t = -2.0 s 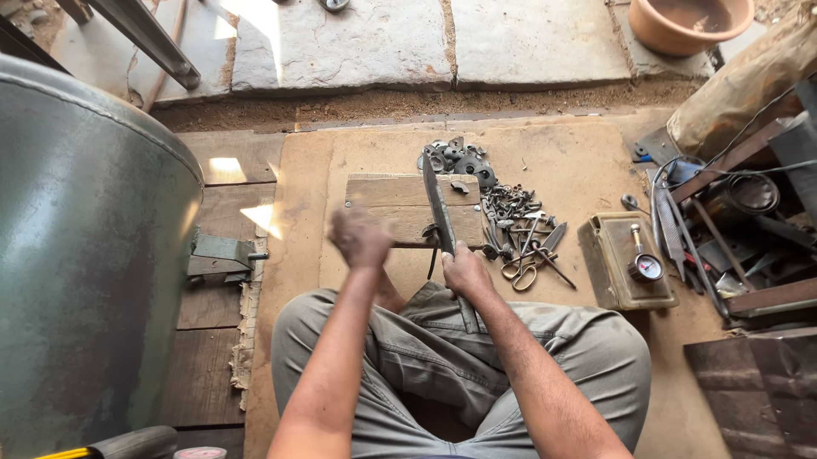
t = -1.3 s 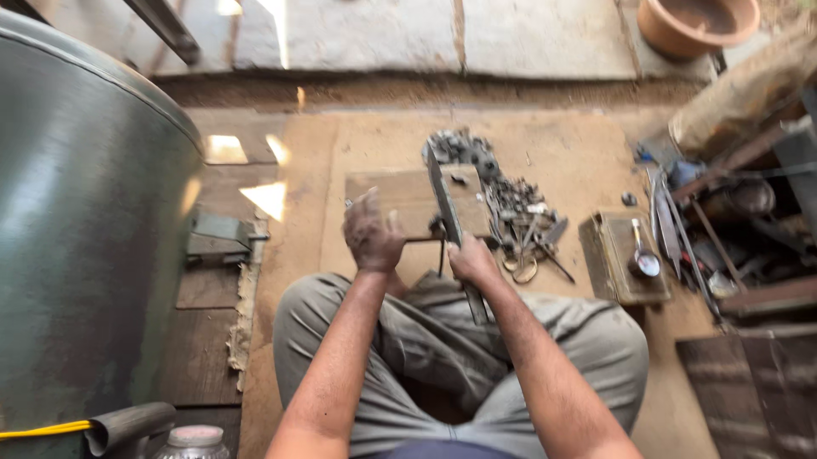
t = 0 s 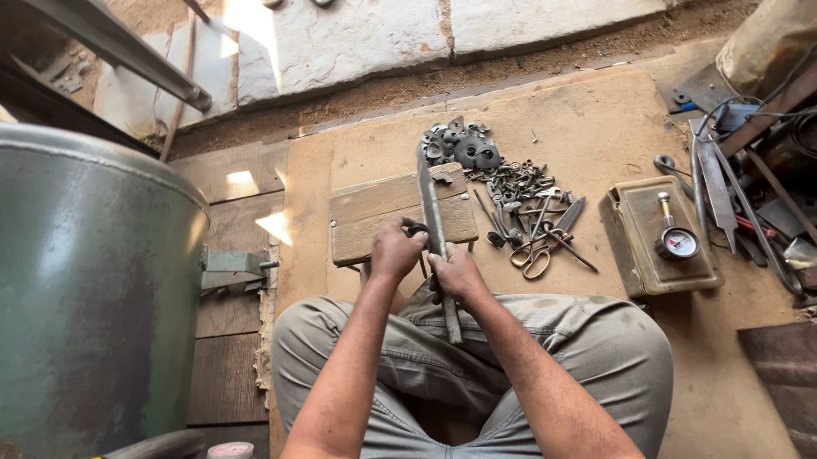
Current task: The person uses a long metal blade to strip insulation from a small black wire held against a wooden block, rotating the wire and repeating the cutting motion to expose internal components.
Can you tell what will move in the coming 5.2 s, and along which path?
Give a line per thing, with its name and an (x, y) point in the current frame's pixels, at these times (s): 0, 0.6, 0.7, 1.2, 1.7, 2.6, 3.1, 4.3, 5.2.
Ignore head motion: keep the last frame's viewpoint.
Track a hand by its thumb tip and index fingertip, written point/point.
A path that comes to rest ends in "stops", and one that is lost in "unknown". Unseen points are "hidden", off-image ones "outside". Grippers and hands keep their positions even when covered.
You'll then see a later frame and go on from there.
long flat pointed metal file: (438, 244) (436, 224) (434, 221) (445, 215) (456, 200) (455, 196) (455, 200) (461, 201) (477, 196)
small dark metal part with thin rod: (416, 232) (404, 217) (403, 216) (420, 206) (403, 220) (422, 228) (414, 206) (433, 233) (438, 224)
left hand: (423, 234)/(414, 226) (411, 218)/(407, 198) (408, 216)/(403, 194) (418, 202)/(413, 189) (397, 216)/(399, 210) (416, 211)/(423, 212) (412, 205)/(416, 192) (442, 240)/(437, 221) (424, 221)/(420, 229)
right hand: (428, 254)/(431, 258) (436, 243)/(439, 254) (437, 244)/(438, 253) (448, 238)/(452, 249) (460, 223)/(458, 230) (445, 228)/(449, 225) (449, 230)/(452, 230) (445, 231)/(454, 225) (458, 223)/(465, 210)

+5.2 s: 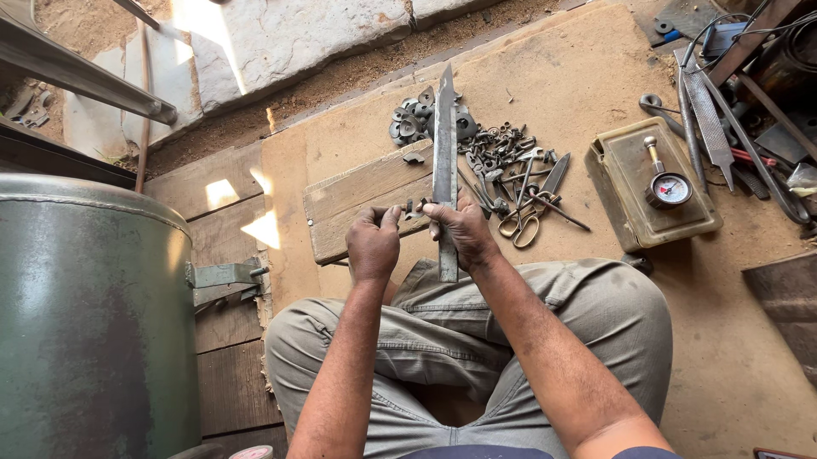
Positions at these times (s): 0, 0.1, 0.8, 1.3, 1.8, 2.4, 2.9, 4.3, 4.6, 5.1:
long flat pointed metal file: (444, 176) (443, 171) (440, 176) (440, 172) (432, 181) (416, 198) (415, 200) (431, 226) (426, 208) (418, 175)
small dark metal part with thin rod: (408, 210) (408, 208) (400, 208) (402, 212) (385, 198) (391, 203) (390, 201) (399, 191) stops
left hand: (395, 209)/(393, 218) (392, 206)/(392, 215) (395, 211)/(398, 206) (406, 217)/(403, 212) (397, 207)/(382, 193) (392, 205)/(388, 192) (393, 201)/(394, 198) (400, 187)/(399, 194) stops
right hand: (427, 208)/(434, 192) (427, 210)/(434, 194) (423, 209)/(429, 197) (423, 207)/(430, 198) (429, 209)/(429, 204) (421, 220)/(417, 215) (421, 222)/(417, 220) (428, 241)/(431, 247) (423, 221)/(429, 229) (417, 191)/(421, 195)

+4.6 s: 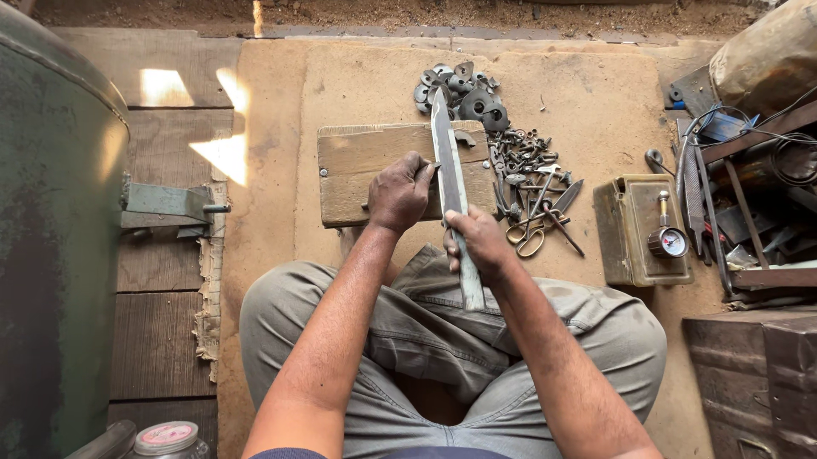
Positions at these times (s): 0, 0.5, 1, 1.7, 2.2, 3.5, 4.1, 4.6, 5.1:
long flat pointed metal file: (454, 199) (448, 161) (456, 222) (451, 170) (450, 178) (470, 225) (476, 190) (462, 223) (459, 229)
small dark metal part with thin rod: (426, 168) (430, 173) (433, 175) (430, 171) (431, 173) (439, 184) (441, 177) stops
right hand: (449, 213)/(449, 222) (443, 177)/(443, 182) (447, 246)/(449, 250) (448, 187)/(448, 197) (449, 196)/(448, 201) (476, 242)/(485, 258) (472, 206)/(482, 197) (467, 246)/(470, 192) (463, 261)/(468, 200)

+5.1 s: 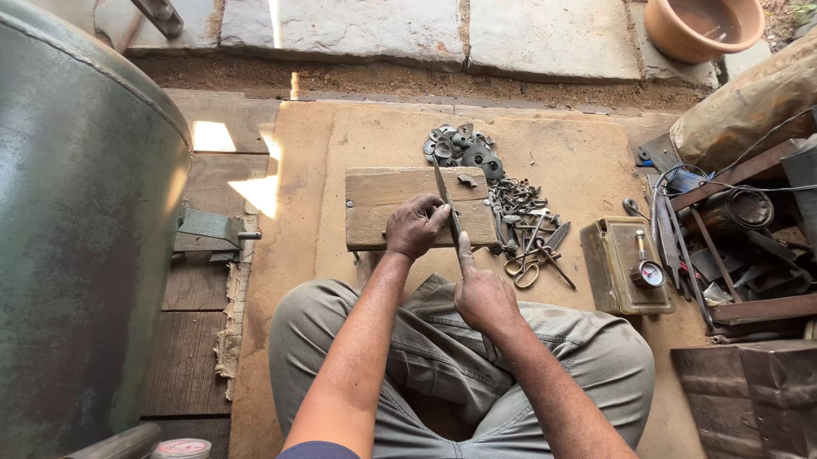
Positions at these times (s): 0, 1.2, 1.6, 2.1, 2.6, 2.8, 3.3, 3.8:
long flat pointed metal file: (462, 255) (463, 265) (455, 246) (450, 260) (454, 263) (457, 275) (483, 260) (460, 272)
left hand: (447, 208)/(442, 208) (433, 209)/(430, 209) (430, 211)/(428, 210) (427, 214)/(428, 211) (430, 215)/(429, 212) (430, 214)/(429, 212) (430, 211)/(428, 211) (438, 214)/(436, 203)
right hand: (466, 284)/(470, 231) (470, 300)/(471, 247) (462, 273)/(463, 220) (458, 295)/(461, 245) (460, 306)/(464, 254) (461, 325)/(468, 271) (479, 290)/(499, 238) (456, 303)/(469, 254)

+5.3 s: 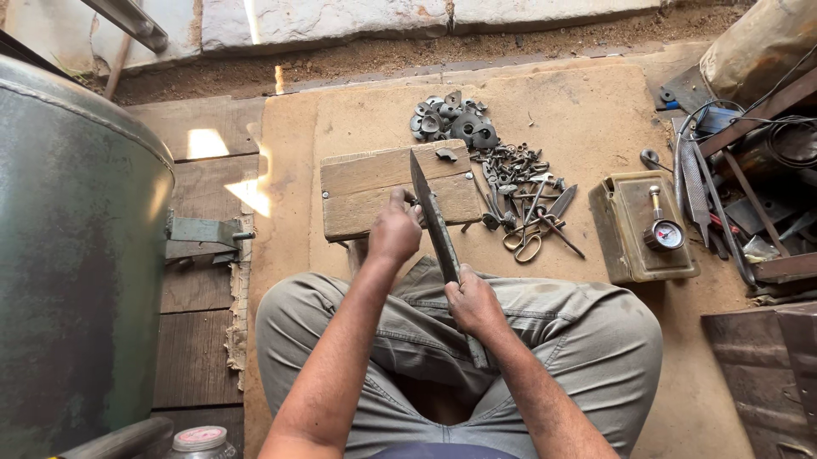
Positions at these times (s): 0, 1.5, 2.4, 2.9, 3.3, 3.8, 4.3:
long flat pointed metal file: (447, 259) (459, 280) (424, 211) (433, 250) (451, 272) (438, 243) (455, 224)
left hand: (415, 202)/(402, 189) (412, 217)/(409, 216) (411, 216)/(409, 218) (413, 217)/(410, 218) (414, 217)/(410, 219) (412, 215)/(414, 217) (417, 213)/(413, 208)
right hand: (453, 281)/(461, 281) (471, 299)/(478, 293) (442, 233)/(453, 229) (451, 269)/(463, 269) (473, 288)/(476, 281) (457, 253)/(463, 256) (471, 256)/(475, 260)

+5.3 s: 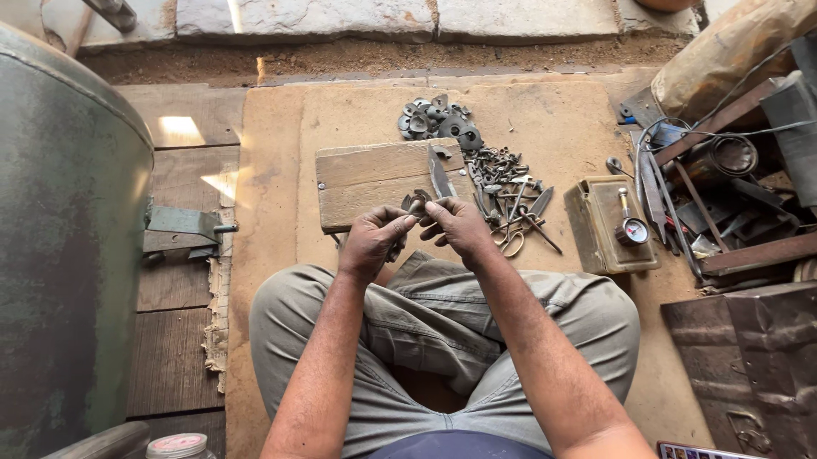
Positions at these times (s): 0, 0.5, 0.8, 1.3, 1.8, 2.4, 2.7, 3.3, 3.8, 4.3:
small dark metal part with thin rod: (416, 207) (419, 208) (417, 207) (411, 204) (403, 202) (404, 203) (412, 213) (413, 218) (409, 237) (424, 200)
left hand: (409, 218)/(409, 221) (407, 211)/(411, 218) (406, 212)/(409, 208) (395, 203)/(407, 203) (383, 198)/(397, 212) (393, 202)/(403, 202) (406, 209)/(411, 208) (404, 211)/(415, 222) (401, 233)/(385, 198) (398, 202)/(415, 218)
right hand: (429, 203)/(425, 213) (436, 205)/(424, 205) (431, 209)/(423, 209) (421, 206)/(411, 210) (424, 203)/(411, 204) (408, 216)/(417, 218) (412, 219)/(408, 225) (414, 232)/(412, 235) (410, 236)/(403, 228) (426, 208)/(429, 203)

